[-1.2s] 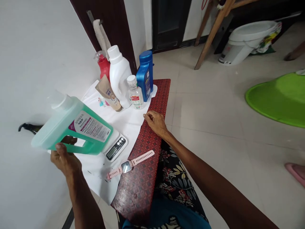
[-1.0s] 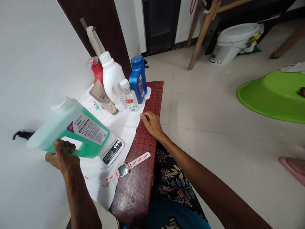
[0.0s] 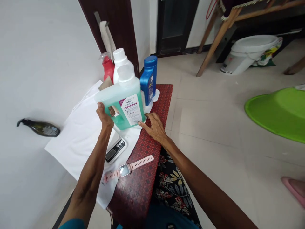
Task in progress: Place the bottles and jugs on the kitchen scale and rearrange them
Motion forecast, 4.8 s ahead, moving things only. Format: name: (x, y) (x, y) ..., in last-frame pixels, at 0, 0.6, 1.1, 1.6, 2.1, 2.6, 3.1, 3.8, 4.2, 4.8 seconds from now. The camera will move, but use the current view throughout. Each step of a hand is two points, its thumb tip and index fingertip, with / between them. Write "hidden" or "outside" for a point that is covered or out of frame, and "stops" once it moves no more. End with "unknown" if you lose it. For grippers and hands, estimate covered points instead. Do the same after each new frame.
dark pump bottle: (44, 128) (44, 128) (46, 127) (61, 129) (88, 131) (96, 130) (95, 130) (99, 104) (102, 102) (104, 103)
left hand: (97, 101)/(109, 110) (53, 133)/(42, 137) (56, 127)/(43, 130) unknown

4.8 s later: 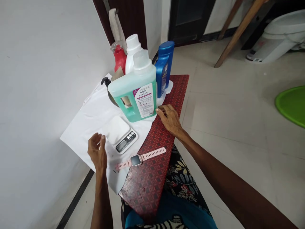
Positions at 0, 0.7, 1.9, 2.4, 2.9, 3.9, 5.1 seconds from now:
green liquid jug: (136, 92) (138, 90) (96, 114) (96, 114) (70, 117) (56, 110) (56, 110)
dark pump bottle: (110, 90) (110, 90) (110, 90) (110, 90) (110, 90) (110, 90) (103, 119)
left hand: (103, 135)/(98, 133) (127, 89)/(121, 103) (80, 122)/(84, 124) (81, 126)/(84, 127) (60, 120)/(62, 131) (72, 104)/(52, 110) (111, 124)/(103, 118)
right hand: (156, 109)/(155, 110) (161, 106)/(156, 111) (160, 108)/(156, 113) (159, 109)/(156, 113) (158, 110)/(156, 112) (157, 108)/(156, 111) (156, 108)/(156, 112)

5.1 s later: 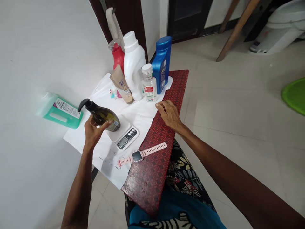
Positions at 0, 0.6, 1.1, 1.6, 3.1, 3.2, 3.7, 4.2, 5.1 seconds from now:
dark pump bottle: (104, 116) (106, 119) (106, 119) (71, 123) (72, 112) stops
beige tube: (122, 85) (122, 85) (122, 85) (122, 85) (102, 79) (92, 87) (99, 113) (98, 113) (75, 97)
left hand: (112, 121)/(104, 117) (105, 126)/(92, 115) (115, 125)/(107, 121) (81, 124)/(74, 126) (107, 87)/(106, 91) (97, 96)/(97, 97) (102, 120)/(102, 119) (103, 124)/(93, 117) (85, 107)/(83, 107)

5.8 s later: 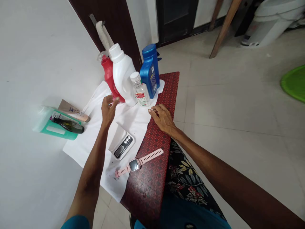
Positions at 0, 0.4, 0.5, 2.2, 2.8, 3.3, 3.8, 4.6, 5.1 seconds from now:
white detergent jug: (123, 75) (123, 72) (121, 73) (89, 126) (67, 134) (65, 131) (63, 128) stops
small clear bottle with white cap: (140, 90) (140, 90) (140, 90) (140, 90) (140, 90) (140, 90) (140, 90) (131, 91) (94, 125)
left hand: (118, 98)/(113, 97) (123, 77)/(123, 88) (122, 77)/(121, 87) (64, 143)/(71, 140) (56, 141)/(60, 151) unknown

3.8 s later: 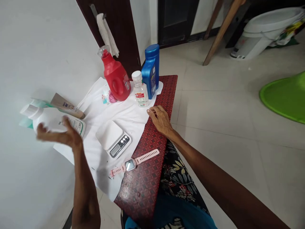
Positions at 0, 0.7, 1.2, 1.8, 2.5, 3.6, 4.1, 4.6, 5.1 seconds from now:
small clear bottle with white cap: (140, 90) (131, 90) (92, 122) (98, 128) (84, 111) (78, 107) stops
pink wet wipes pack: (109, 97) (109, 97) (109, 97) (109, 97) (109, 97) (109, 97) (108, 97) (107, 112) (105, 135)

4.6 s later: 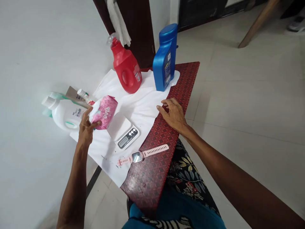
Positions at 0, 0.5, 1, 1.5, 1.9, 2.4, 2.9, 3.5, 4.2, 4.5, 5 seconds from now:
pink wet wipes pack: (115, 104) (113, 127) (112, 126) (97, 118) (97, 119) (104, 113) stops
red detergent jug: (127, 67) (127, 67) (127, 67) (127, 67) (127, 67) (127, 67) (125, 76) (91, 114) (96, 117) (97, 116) (91, 93)

